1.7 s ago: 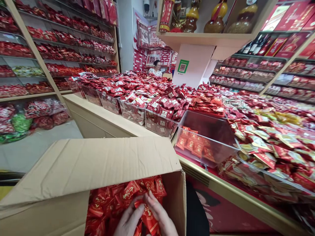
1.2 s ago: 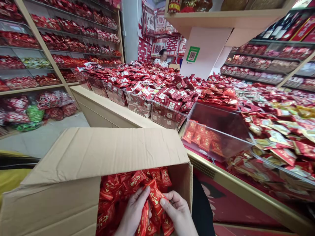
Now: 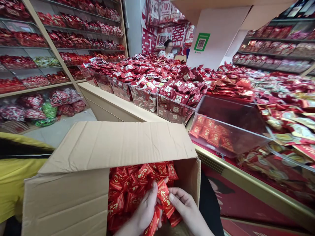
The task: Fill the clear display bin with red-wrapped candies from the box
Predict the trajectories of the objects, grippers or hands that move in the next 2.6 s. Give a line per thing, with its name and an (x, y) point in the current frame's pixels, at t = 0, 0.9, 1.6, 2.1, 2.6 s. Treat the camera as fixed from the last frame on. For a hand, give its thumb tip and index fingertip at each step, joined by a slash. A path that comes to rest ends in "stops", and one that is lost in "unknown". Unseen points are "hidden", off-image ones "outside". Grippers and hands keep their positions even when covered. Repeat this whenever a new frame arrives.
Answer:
red candy packet with gold lettering: (165, 198) (169, 187) hidden hidden hidden
red candy packet with gold lettering: (154, 222) (158, 221) hidden hidden (165, 194)
left hand: (154, 182)/(163, 181) (168, 195)/(169, 190) unknown
right hand: (170, 195)/(166, 196) (173, 196)/(171, 191) unknown

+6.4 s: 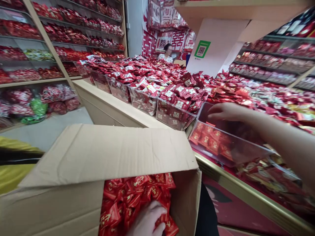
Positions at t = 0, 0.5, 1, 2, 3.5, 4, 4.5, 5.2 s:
red candy packet with gold lettering: hidden hidden (155, 199) (162, 209) (227, 99) hidden hidden hidden
left hand: (161, 225)/(168, 216) (152, 222)/(164, 215) (150, 189)/(147, 194) (155, 196)/(152, 202) unknown
right hand: (210, 116)/(208, 114) (170, 227)/(162, 201) (164, 228)/(156, 212) (170, 199)/(168, 207) (235, 96)/(233, 102) unknown

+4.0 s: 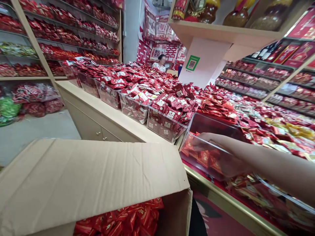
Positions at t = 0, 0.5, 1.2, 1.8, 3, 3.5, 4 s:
red candy packet with gold lettering: hidden hidden outside outside (242, 150) hidden hidden

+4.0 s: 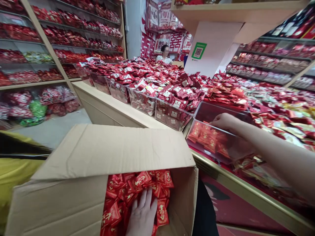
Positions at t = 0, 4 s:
right hand: (211, 117)/(216, 120) (203, 106)/(203, 107)

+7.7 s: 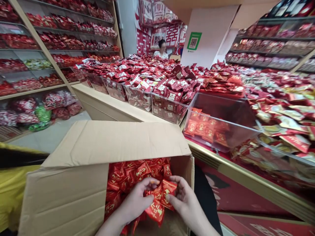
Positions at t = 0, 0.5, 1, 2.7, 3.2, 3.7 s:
red candy packet with gold lettering: (168, 194) (161, 190) (163, 189) hidden hidden hidden
red candy packet with gold lettering: (155, 209) (151, 202) (153, 201) hidden (154, 197) (159, 194)
left hand: (151, 199)/(158, 184) (155, 197)/(161, 184) (157, 186)/(151, 191) unknown
right hand: (167, 195)/(169, 179) (163, 188)/(165, 180) (161, 190)/(162, 183) unknown

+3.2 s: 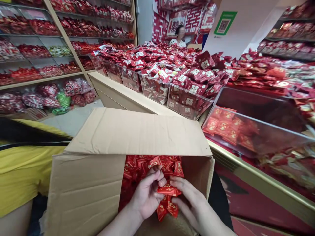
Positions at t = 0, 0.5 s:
left hand: (160, 174)/(160, 169) (171, 178)/(169, 173)
right hand: (177, 204)/(170, 185) (181, 187)/(176, 185)

